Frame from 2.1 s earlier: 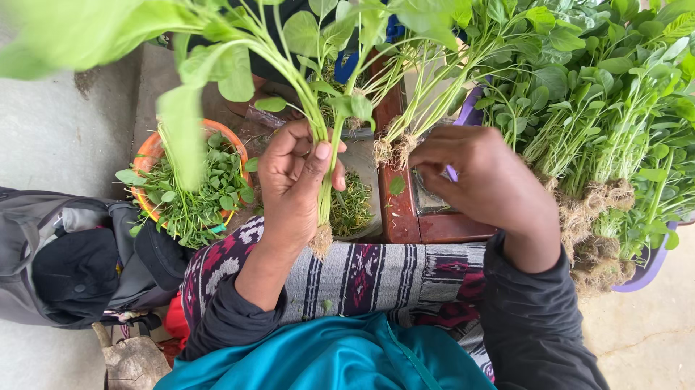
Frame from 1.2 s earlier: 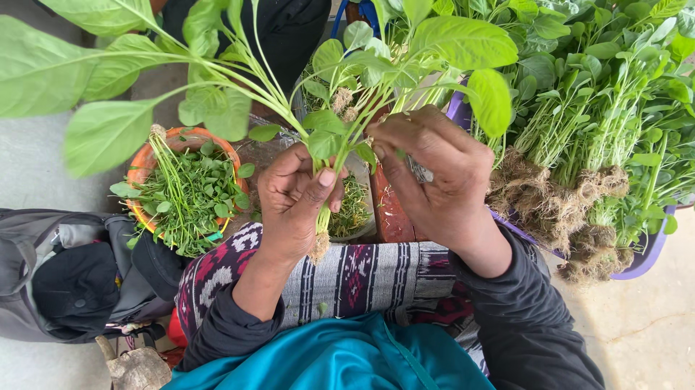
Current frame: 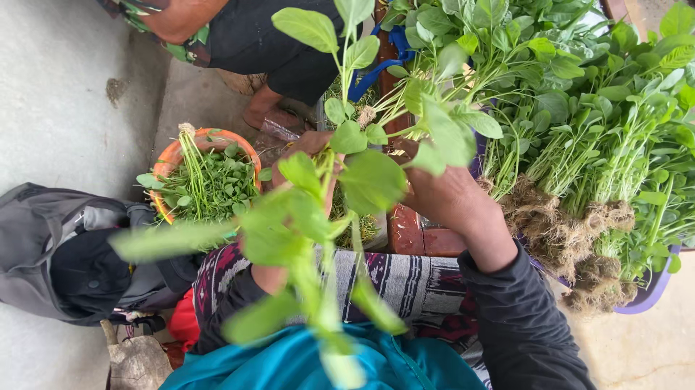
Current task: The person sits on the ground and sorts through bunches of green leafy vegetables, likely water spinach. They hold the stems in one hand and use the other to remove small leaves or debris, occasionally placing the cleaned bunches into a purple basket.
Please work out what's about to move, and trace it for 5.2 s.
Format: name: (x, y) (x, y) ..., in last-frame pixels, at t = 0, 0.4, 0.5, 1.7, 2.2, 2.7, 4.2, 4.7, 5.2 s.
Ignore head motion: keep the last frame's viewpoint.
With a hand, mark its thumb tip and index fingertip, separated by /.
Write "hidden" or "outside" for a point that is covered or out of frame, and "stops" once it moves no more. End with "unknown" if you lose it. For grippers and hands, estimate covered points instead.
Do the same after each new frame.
long-stemmed leafy green bunch with roots: (331, 179) (338, 179) (329, 175) (343, 172) (268, 122) (238, 115) (262, 137) (244, 138) (273, 134)
left hand: (338, 160)/(335, 150) (331, 157)/(326, 137) (328, 156)/(325, 140) (352, 181)/(365, 169) (293, 159)/(309, 157) (296, 139)/(292, 119) (331, 171)/(316, 145) (318, 143)/(300, 133) (335, 144)/(323, 132)
right hand: (393, 189)/(399, 166) (399, 175)/(397, 165) (403, 179)/(408, 160) (423, 202)/(427, 141) (395, 150)/(379, 141) (363, 177)/(355, 169) (369, 173)/(365, 154) (339, 185)/(351, 157) (338, 176)/(335, 175)

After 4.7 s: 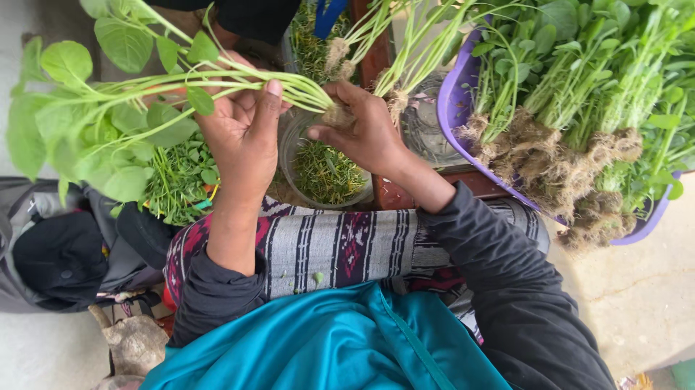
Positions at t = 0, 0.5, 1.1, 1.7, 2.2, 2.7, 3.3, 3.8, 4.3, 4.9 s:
long-stemmed leafy green bunch with roots: (185, 85) (228, 78) (230, 47) (217, 38) (196, 37) (197, 38) (201, 48) outside outside outside
left hand: (276, 83)/(253, 72) (302, 83)/(285, 69) (303, 83)/(290, 74) (294, 79)/(288, 72) (255, 57)/(254, 51) (258, 60)/(256, 47) (268, 69)/(266, 57) (251, 41)/(248, 19) (386, 15)/outside (396, 42)/outside
right hand: (311, 133)/(322, 97) (314, 122)/(311, 121) (295, 140)/(319, 148) (313, 139)/(330, 140) (311, 116)/(287, 127) (308, 115)/(299, 140) (321, 106)/(314, 139) (306, 157)/(304, 154) (332, 174)/(322, 162) (581, 72)/(628, 72)

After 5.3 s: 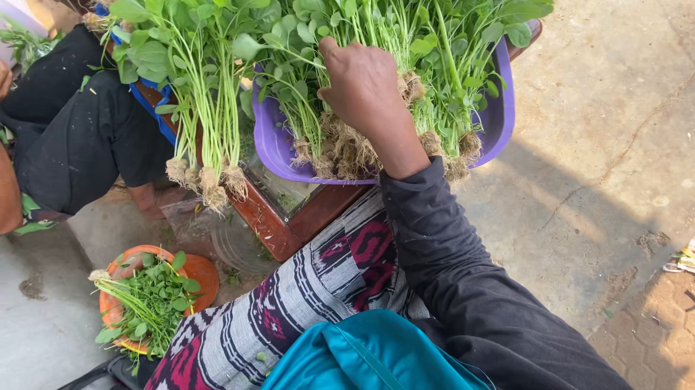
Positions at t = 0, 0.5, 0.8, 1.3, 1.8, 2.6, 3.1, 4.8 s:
leafy green bunch with roots and small sprouts: (331, 81) (327, 68) (296, 26) (235, 60) (79, 202) (119, 198) (138, 192) hidden
left hand: (148, 285)/(121, 262) (147, 290)/(127, 261) (144, 290)/(128, 255) (136, 307)/(130, 263) (89, 262)/(117, 201) (182, 223)/(153, 204) (208, 221)/(183, 198) unknown
right hand: (321, 93)/(334, 63) (315, 99)/(323, 86) (295, 48)/(298, 21) (262, 96)/(250, 56) (179, 223)/(122, 208) (193, 200)/(178, 189) (193, 191)/(185, 183) (336, 196)/(332, 181)

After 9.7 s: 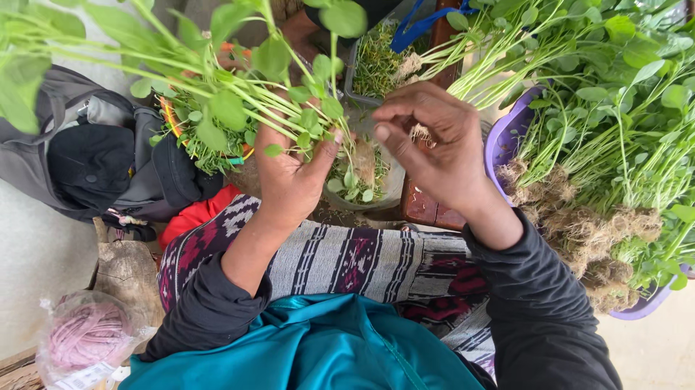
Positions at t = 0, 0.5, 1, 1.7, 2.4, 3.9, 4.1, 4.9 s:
leafy green bunch with roots and small sprouts: (255, 92) (261, 100) (272, 93) (268, 92) (319, 22) (360, 59) (404, 42) (406, 46)
left hand: (336, 133)/(311, 100) (345, 135)/(324, 110) (357, 145)/(331, 114) (344, 127)/(328, 116) (412, 90)/(403, 90) (370, 94)/(366, 76) (380, 90)/(383, 85) (412, 137)/(411, 115)
right hand: (379, 128)/(379, 117) (363, 151)/(360, 143) (366, 148)/(357, 127) (371, 157)/(364, 142) (302, 94)/(301, 75) unknown

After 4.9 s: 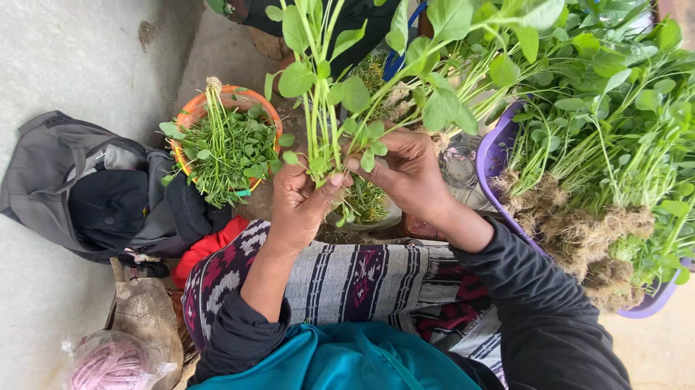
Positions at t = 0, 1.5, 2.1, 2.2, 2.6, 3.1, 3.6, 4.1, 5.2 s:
leafy green bunch with roots and small sprouts: (324, 103) (276, 121) (282, 124) (282, 124) (276, 127) (268, 126) (259, 125) (269, 121) (289, 118)
left hand: (340, 176)/(339, 156) (310, 172)/(303, 160) (320, 184)/(311, 166) (325, 188)/(311, 167) (324, 185)/(313, 170) (319, 184)/(306, 168) (312, 177)/(298, 159) (320, 179)/(308, 164) (312, 185)/(311, 171)
right hand: (351, 166)/(347, 147) (339, 195)/(327, 174) (357, 178)/(334, 167) (358, 178)/(341, 164) (364, 189)/(355, 172) (328, 189)/(330, 177) (406, 130)/(410, 125) (333, 181)/(327, 168) (229, 98)/(227, 69)

